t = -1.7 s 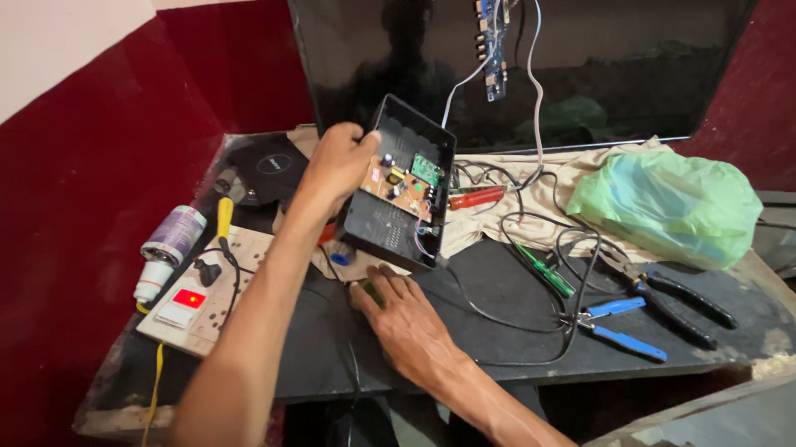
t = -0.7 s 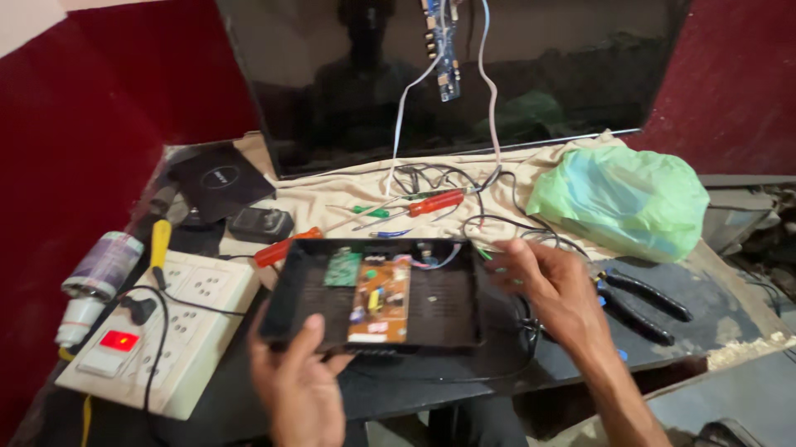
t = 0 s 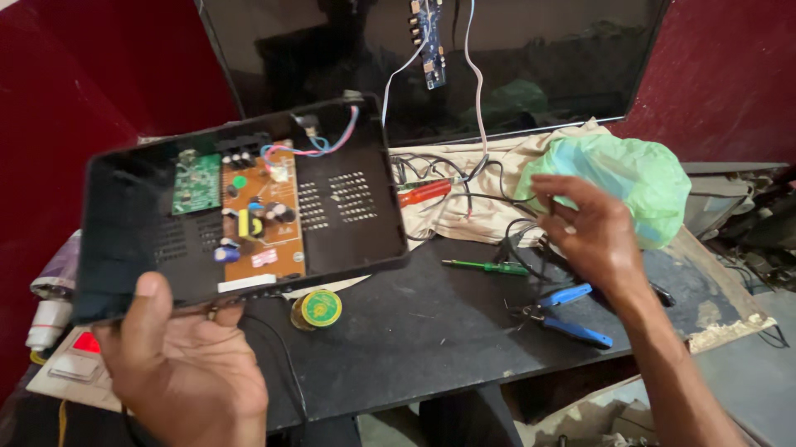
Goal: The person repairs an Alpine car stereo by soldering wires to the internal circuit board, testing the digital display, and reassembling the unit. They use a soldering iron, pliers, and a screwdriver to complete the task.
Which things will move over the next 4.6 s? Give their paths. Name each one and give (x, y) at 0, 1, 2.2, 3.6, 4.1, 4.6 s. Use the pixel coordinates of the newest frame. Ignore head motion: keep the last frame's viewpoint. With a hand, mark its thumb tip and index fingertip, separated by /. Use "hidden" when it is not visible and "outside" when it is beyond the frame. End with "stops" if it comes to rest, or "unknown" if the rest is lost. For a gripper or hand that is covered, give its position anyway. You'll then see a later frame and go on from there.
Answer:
open black car stereo unit: (243, 211) (163, 183) (364, 212) (380, 213) stops
black power cord with plug: (512, 246) (480, 322) (533, 279) (380, 277) (203, 306) (140, 270)
left hand: (153, 285)/(148, 278) (58, 246)/(11, 234) (322, 233)/(281, 241) (300, 237)/(302, 234) (200, 282)/(180, 252) (111, 381)/(86, 367)
right hand: (537, 219)/(531, 183) (362, 334)/(365, 328) (524, 116)/(514, 112) (405, 189)/(344, 158) (224, 269)/(204, 249) (143, 265)/(136, 260)

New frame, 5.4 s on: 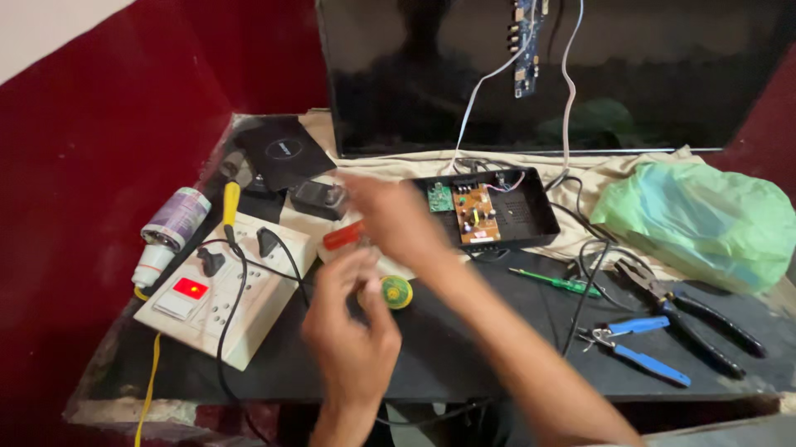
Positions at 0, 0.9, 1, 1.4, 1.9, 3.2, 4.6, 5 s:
open black car stereo unit: (483, 211) (475, 187) stops
left hand: (375, 281)/(368, 255) (413, 216)/(400, 172) (413, 214)/(397, 170) (414, 213)/(396, 175) (418, 212)/(396, 173) (424, 210)/(401, 175) (425, 214)/(417, 178) (425, 214)/(416, 180)
right hand: (361, 210)/(345, 180) (521, 199)/(552, 162) (517, 201)/(551, 162) (519, 201)/(553, 164) (519, 199)/(556, 163) (502, 199)/(561, 163) stops

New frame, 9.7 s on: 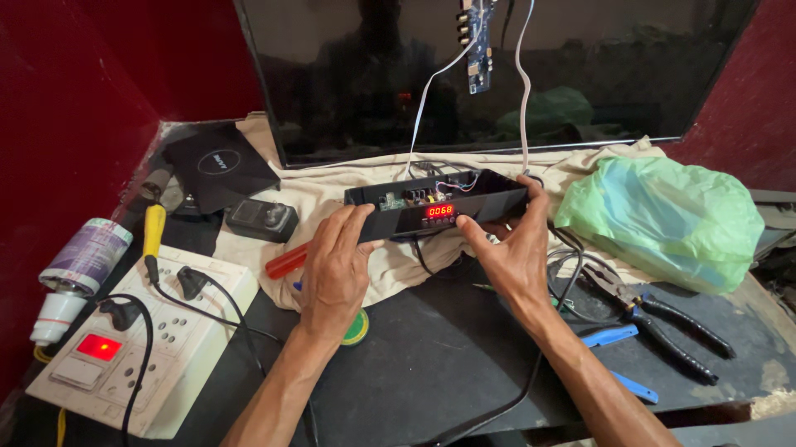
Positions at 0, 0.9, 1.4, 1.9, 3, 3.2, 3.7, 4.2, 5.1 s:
left hand: (367, 243)/(368, 203) (370, 245)/(370, 206) (370, 245)/(372, 207) (366, 246)/(371, 208) (371, 247)/(371, 206) (368, 246)/(372, 208) (367, 245)/(371, 207) (372, 245)/(369, 208) (372, 224)/(362, 213)
right hand: (461, 218)/(520, 174) (458, 222)/(525, 173) (457, 222)/(520, 174) (459, 221)/(524, 173) (467, 221)/(523, 175) (467, 219)/(524, 173) (464, 219)/(521, 173) (459, 220)/(522, 170) (502, 202)/(525, 183)

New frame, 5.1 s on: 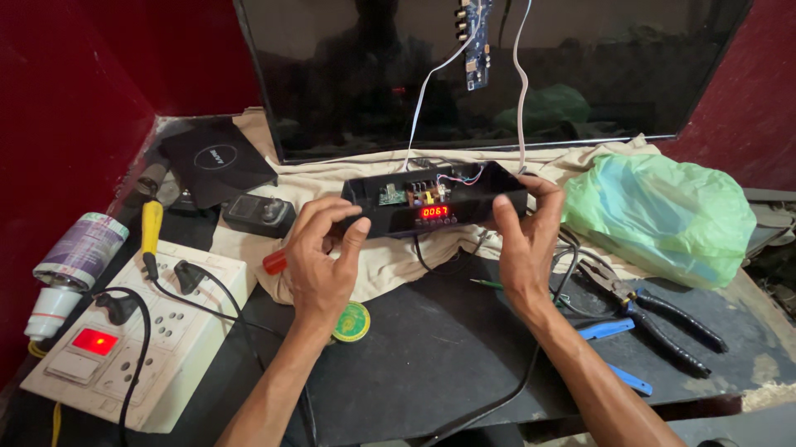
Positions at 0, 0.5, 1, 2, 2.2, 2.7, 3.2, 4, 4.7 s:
open black car stereo unit: (433, 200) (435, 196) (424, 217) (430, 232) (431, 233) (429, 232) (427, 230) stops
left hand: (370, 220)/(359, 209) (366, 224)/(342, 195) (342, 227)/(332, 189) (337, 224)/(344, 190) (339, 226)/(346, 191) (335, 228)/(340, 191) stops
right hand: (499, 199)/(522, 180) (516, 205)/(533, 182) (522, 173)/(518, 170) (465, 182)/(466, 194) (466, 179)/(464, 187) (469, 181)/(463, 185) (469, 179)/(462, 181) (466, 181)/(459, 181) (465, 180)/(458, 175)

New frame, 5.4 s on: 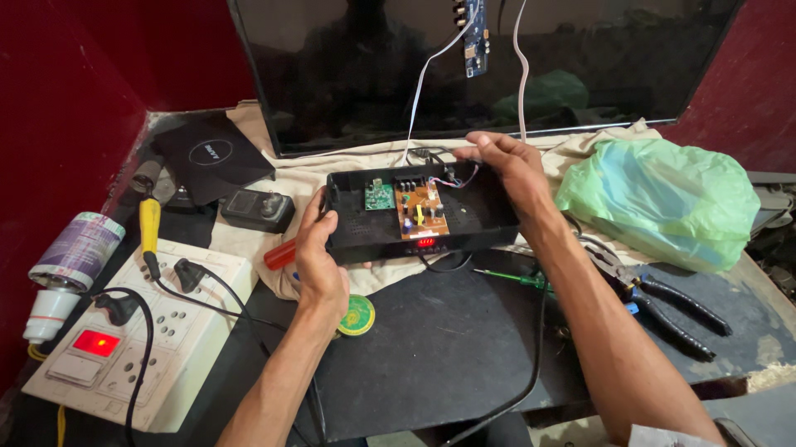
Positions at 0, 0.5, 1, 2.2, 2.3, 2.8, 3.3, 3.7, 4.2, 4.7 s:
right hand: (480, 137)/(468, 136) (489, 127)/(472, 135) (489, 129)/(472, 136) (472, 141)/(466, 149) (472, 140)/(467, 148) (472, 139)/(467, 148) (472, 141)/(467, 148) (472, 141)/(467, 148) (474, 142)/(471, 149) (411, 167)/(408, 143)

